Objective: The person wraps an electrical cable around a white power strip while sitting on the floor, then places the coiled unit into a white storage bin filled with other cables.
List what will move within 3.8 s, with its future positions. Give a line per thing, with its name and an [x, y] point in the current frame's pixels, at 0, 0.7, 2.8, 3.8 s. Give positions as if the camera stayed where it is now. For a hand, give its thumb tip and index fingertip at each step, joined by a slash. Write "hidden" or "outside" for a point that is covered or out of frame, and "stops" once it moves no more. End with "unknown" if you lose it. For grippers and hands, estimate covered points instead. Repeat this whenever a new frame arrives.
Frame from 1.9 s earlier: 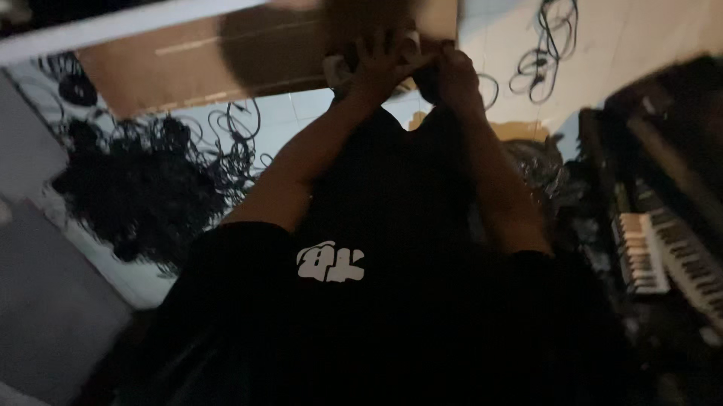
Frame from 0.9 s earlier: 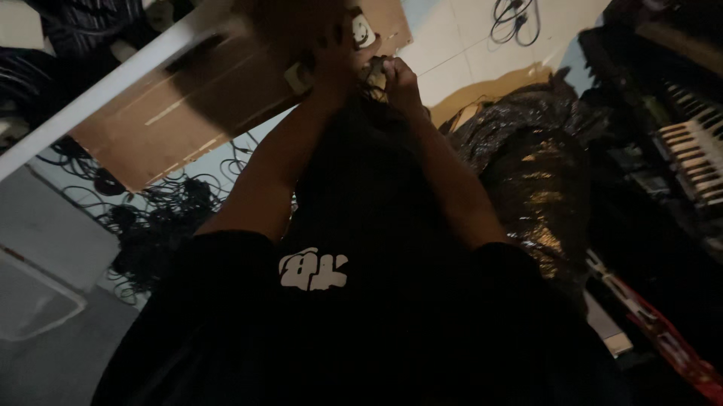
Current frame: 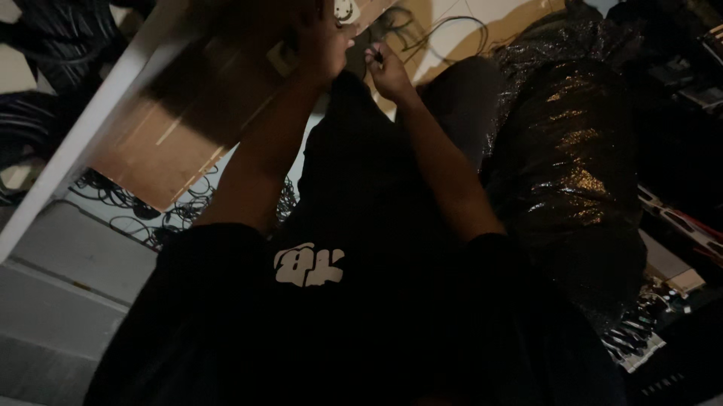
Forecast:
white power strip with black cable: [315, 35] [294, 47] [327, 25] [305, 41]
left hand: [352, 35]/[359, 22] [325, 41]/[320, 15] [362, 22]/outside [355, 52]/[355, 8]
right hand: [363, 52]/[364, 48] [425, 102]/[425, 102] [411, 49]/[421, 54] [374, 70]/[378, 60]

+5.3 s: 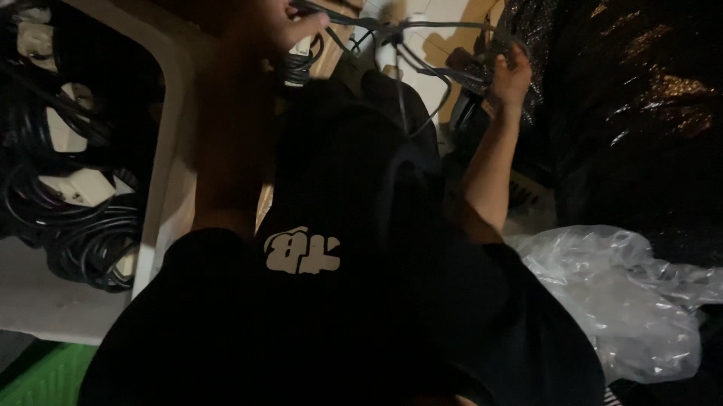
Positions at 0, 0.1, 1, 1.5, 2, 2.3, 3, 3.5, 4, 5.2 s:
white power strip with black cable: [298, 59] [298, 60] [300, 60] [299, 63] [295, 53] [294, 52] [319, 66] [321, 65] [318, 64] [439, 57]
left hand: [325, 22]/[317, 20] [330, 30]/[314, 22] [316, 36]/[310, 29] [322, 26]/[324, 21] [377, 73]/[378, 49] [367, 64]/[364, 50] [346, 58]/[340, 48] [327, 64]/[316, 50] [323, 69]/[309, 45] [437, 70]/[458, 4]
right hand: [499, 52]/[508, 37] [495, 57]/[507, 44] [371, 59]/[380, 49] [412, 62]/[410, 59] [400, 79]/[400, 74] [426, 92]/[427, 87] [508, 77]/[512, 67] [394, 96]/[401, 79] [341, 95]/[336, 64] [424, 97]/[457, 11]

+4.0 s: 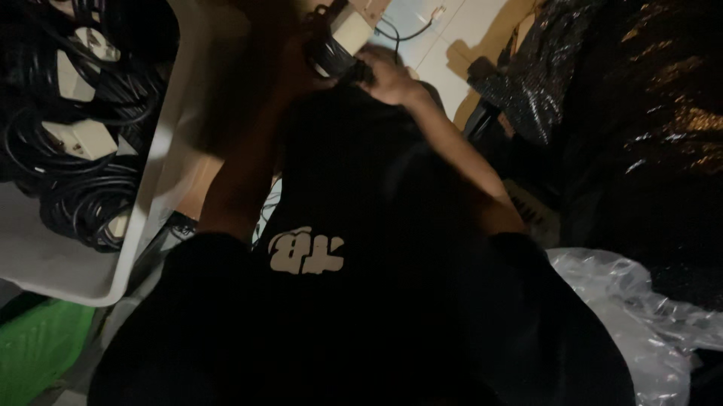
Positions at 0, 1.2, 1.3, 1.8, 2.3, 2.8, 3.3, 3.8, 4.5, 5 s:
white power strip with black cable: [336, 47] [460, 51] [467, 57] [476, 65] [497, 41] [468, 28] [471, 70] [501, 63] [467, 32] [459, 73]
left hand: [340, 54]/[330, 27] [457, 66]/outside [454, 70]/[490, 3] [435, 96]/[450, 7] [461, 69]/outside [437, 61]/outside [441, 83]/outside [464, 75]/outside [444, 67]/outside [429, 125]/[455, 39]
right hand: [355, 83]/[354, 50] [439, 92]/[485, 4] [448, 91]/[486, 19] [473, 92]/[502, 35] [494, 57]/outside [537, 73]/[530, 77] [519, 51]/[520, 44] [508, 38]/[496, 30] [511, 62]/[506, 30] [488, 83]/[476, 66]

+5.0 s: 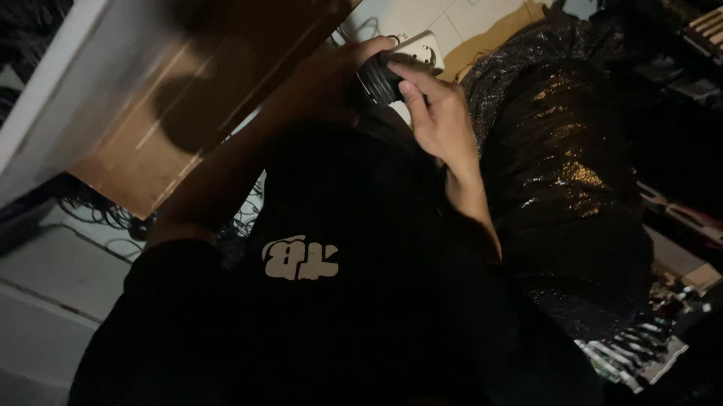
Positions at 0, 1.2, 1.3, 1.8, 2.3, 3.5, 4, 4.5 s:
white power strip with black cable: [384, 74] [307, 154] [299, 162] [264, 191] [277, 211] [291, 217] [292, 216] [349, 231]
left hand: [355, 121]/[385, 44] [338, 179]/[281, 138] [331, 189]/[275, 145] [269, 208]/[239, 198] [263, 253]/[237, 248] [271, 235]/[258, 227] [274, 240]/[257, 232] [311, 255]/[312, 235]
right hand: [405, 85]/[397, 69] [318, 162]/[295, 132] [310, 169]/[291, 143] [272, 193]/[256, 182] [330, 178]/[322, 180] [338, 218]/[322, 207] [340, 219]/[337, 202] [337, 126]/[335, 132]

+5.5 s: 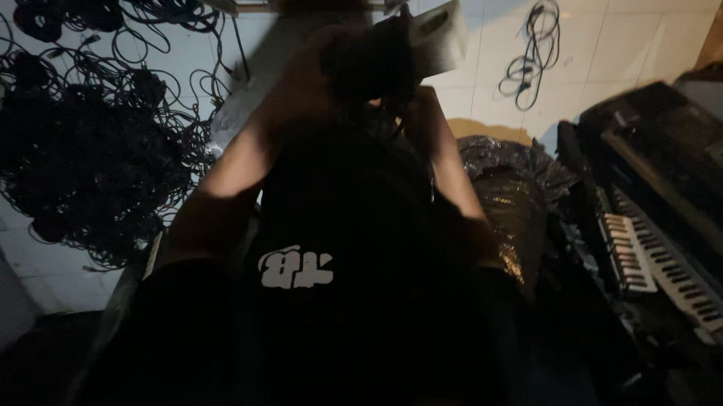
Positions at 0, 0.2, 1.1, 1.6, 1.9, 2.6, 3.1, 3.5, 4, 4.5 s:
white power strip with black cable: [378, 59] [363, 122] [295, 50] [299, 65] [321, 85] [334, 67] [372, 53] [357, 13] outside [469, 46]
left hand: [352, 108]/[355, 36] [340, 151]/[366, 88] [335, 143]/[339, 101] [321, 119]/[313, 86] [313, 121]/[299, 59] [324, 99]/[310, 58] [349, 81]/[338, 32] [340, 42]/outside [316, 59]/[304, 9] [348, 74]/[334, 52]
right hand: [399, 94]/[391, 95] [410, 75]/[405, 70] [410, 64]/[408, 82] [394, 59]/[381, 41] [399, 28]/[386, 36] [355, 82]/[347, 40] [327, 86]/[321, 46] [377, 62]/[427, 1] [456, 5]/outside [491, 41]/outside

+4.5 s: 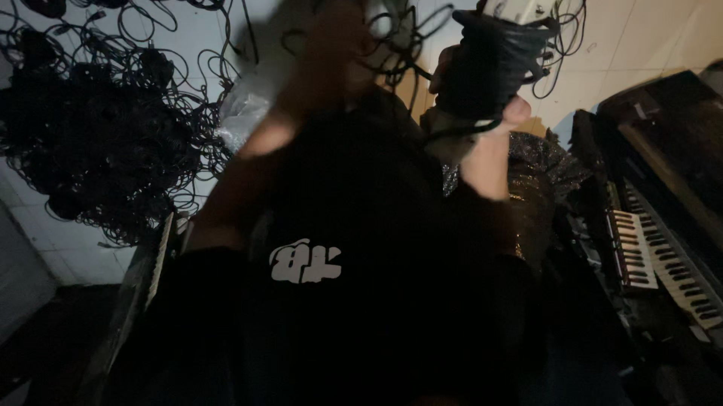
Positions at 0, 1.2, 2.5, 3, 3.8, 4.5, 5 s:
white power strip with black cable: [491, 65] [554, 111] [574, 183] [602, 187] [504, 147] [472, 147] [563, 186]
left hand: [364, 82]/[350, 59] [397, 85]/[394, 58] [451, 82]/[463, 64] [468, 46]/[477, 18] [465, 60]/[483, 14] [471, 38]/[494, 19] [457, 22]/[465, 15]
right hand: [516, 72]/[492, 7] [529, 141]/[579, 88] [568, 239]/[586, 170] [601, 224]/[619, 165] [489, 159]/[523, 119] [449, 168]/[512, 127] [550, 218]/[555, 162]

